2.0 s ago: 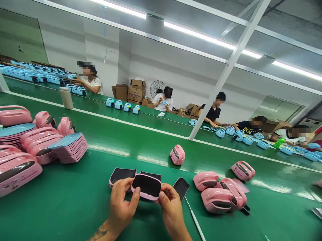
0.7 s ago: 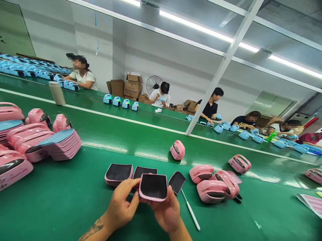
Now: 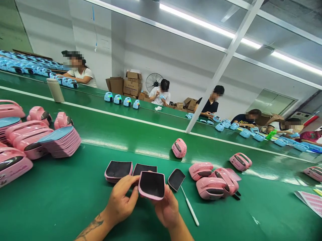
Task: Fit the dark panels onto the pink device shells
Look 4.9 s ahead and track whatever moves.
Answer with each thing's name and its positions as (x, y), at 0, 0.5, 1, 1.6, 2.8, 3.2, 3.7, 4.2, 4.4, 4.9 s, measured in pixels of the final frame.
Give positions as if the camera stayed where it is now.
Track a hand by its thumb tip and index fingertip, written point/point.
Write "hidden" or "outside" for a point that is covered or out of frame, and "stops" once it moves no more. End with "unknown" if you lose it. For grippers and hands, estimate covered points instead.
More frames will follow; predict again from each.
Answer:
right hand: (166, 184)/(154, 177) (165, 185)/(152, 175) (165, 185)/(150, 175) (163, 185)/(150, 175) (163, 188)/(151, 176) (162, 190)/(149, 176) stops

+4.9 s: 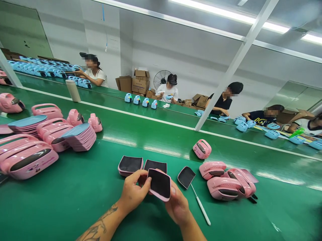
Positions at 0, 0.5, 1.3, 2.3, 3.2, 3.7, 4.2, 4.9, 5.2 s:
pink cover panel with dark lining: (159, 184) (159, 184) (159, 185) (165, 182) (167, 182) (161, 188) (159, 190) outside outside
pink device shell with handle: (95, 123) (95, 123) (95, 123) (95, 123) (116, 125) (86, 217) (90, 227) outside outside
left hand: (149, 177)/(150, 176) (150, 179)/(151, 176) (152, 181)/(152, 175) (138, 170)/(139, 165) (114, 121)/(108, 125) (82, 203)/(64, 225) outside/(95, 194) outside/(116, 215) outside/(122, 220)
right hand: (171, 187)/(159, 172) (172, 186)/(158, 172) (171, 190)/(158, 172) (181, 179)/(166, 170) (183, 180)/(162, 168) (177, 186)/(159, 176) (175, 189)/(156, 178) outside/(149, 217) outside/(153, 227)

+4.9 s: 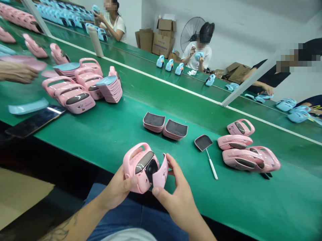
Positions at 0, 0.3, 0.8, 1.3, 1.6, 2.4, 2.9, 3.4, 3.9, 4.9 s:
pink cover panel with dark lining: (160, 175) (161, 184) (157, 189) (156, 189) (157, 191) (161, 191) (162, 191) (160, 188) (153, 178) (148, 177)
pink device shell with handle: (140, 168) (143, 177) (145, 180) (145, 180) (146, 182) (152, 184) (154, 184) (152, 185) (145, 185) (141, 181)
left hand: (136, 176)/(141, 149) (140, 189)/(147, 152) (145, 198)/(150, 155) (147, 204)/(152, 156) (152, 205)/(153, 158) (159, 202)/(159, 159) (162, 196)/(159, 159) (161, 190)/(161, 160) (149, 166)/(157, 160) (145, 163)/(153, 165)
right hand: (153, 188)/(167, 156) (153, 197)/(170, 163) (146, 208)/(167, 167) (143, 211)/(165, 168) (144, 213)/(166, 170) (154, 210)/(170, 171) (153, 209)/(168, 169) (152, 202)/(165, 168) (156, 193)/(160, 163) (147, 189)/(149, 164)

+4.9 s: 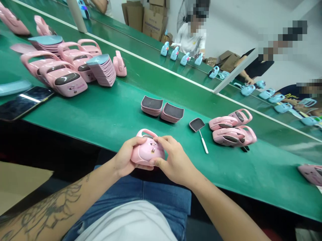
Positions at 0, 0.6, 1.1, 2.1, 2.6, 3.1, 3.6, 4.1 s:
pink cover panel with dark lining: (150, 151) (146, 147) (145, 148) (139, 156) (141, 158) (140, 163) (148, 163) (157, 164)
pink device shell with handle: (147, 149) (143, 146) (143, 145) (146, 152) (148, 154) (147, 154) (152, 153) (159, 156)
left hand: (147, 140)/(153, 143) (137, 137)/(149, 134) (136, 140)/(147, 133) (139, 144)/(149, 141) (137, 145)/(148, 142) (130, 144)/(144, 141) (131, 146)/(141, 141) (156, 167)/(166, 137)
right hand: (151, 159)/(151, 140) (154, 150)/(140, 153) (155, 150)/(144, 150) (141, 168)/(160, 143) (146, 166)/(161, 144) (143, 171)/(155, 143) (155, 170)/(160, 143) (160, 176)/(166, 142)

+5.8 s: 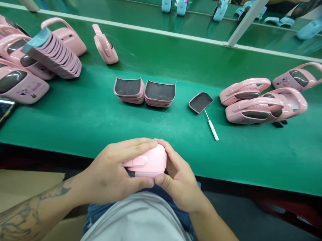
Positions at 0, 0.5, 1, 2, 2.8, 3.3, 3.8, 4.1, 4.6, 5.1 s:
pink cover panel with dark lining: (148, 174) (146, 178) (145, 169) (141, 167) (125, 176) (123, 178) (119, 160) (118, 155) (128, 157) (184, 58)
pink device shell with handle: (148, 161) (146, 162) (144, 155) (149, 153) (132, 164) (130, 166) (129, 152) (130, 147) (139, 149) (192, 51)
left hand: (153, 179)/(158, 144) (151, 186)/(156, 145) (142, 182)/(152, 137) (139, 177)/(139, 134) (93, 154)/(136, 142) (93, 143)/(137, 144) (96, 124)/(127, 130) (105, 127)/(125, 126) (116, 126)/(133, 127) (94, 87)/(98, 83)
right hand: (156, 179)/(157, 141) (151, 178)/(155, 141) (151, 172)/(157, 135) (147, 174)/(162, 136) (122, 190)/(142, 139) (122, 179)/(133, 144) (121, 174)/(139, 135) (124, 173)/(144, 138) (137, 165)/(157, 135) (191, 43)/(197, 45)

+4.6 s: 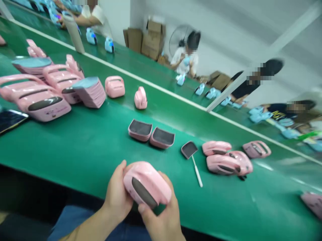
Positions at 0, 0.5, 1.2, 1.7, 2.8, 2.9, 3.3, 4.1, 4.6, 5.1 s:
pink cover panel with dark lining: (134, 192) (185, 116) (193, 120) stops
pink device shell with handle: (146, 185) (190, 113) (197, 118) stops
pink cover panel with dark lining: (163, 136) (163, 136) (163, 135) (164, 134) (186, 137) (187, 138) (170, 159) (153, 179) (152, 182) (153, 186)
pink device shell with handle: (141, 98) (141, 98) (141, 98) (141, 98) (153, 93) (153, 88) (146, 152) (141, 173) (142, 174) (143, 176)
left hand: (133, 159)/(145, 162) (122, 123)/(123, 119) (132, 127)/(132, 122) (147, 139)/(149, 126) (158, 98)/(153, 91) (158, 91)/(154, 90) (140, 153)/(146, 135) (140, 189)/(142, 149) (151, 201)/(150, 154) (150, 199)/(149, 156)
right hand: (145, 201)/(164, 173) (191, 111)/(194, 112) (175, 133)/(175, 137) (180, 132)/(178, 139) (201, 137)/(184, 130) (202, 138)/(186, 132) (176, 155)/(175, 142) (148, 181)/(161, 157) (149, 192)/(158, 159) (145, 196)/(160, 162)

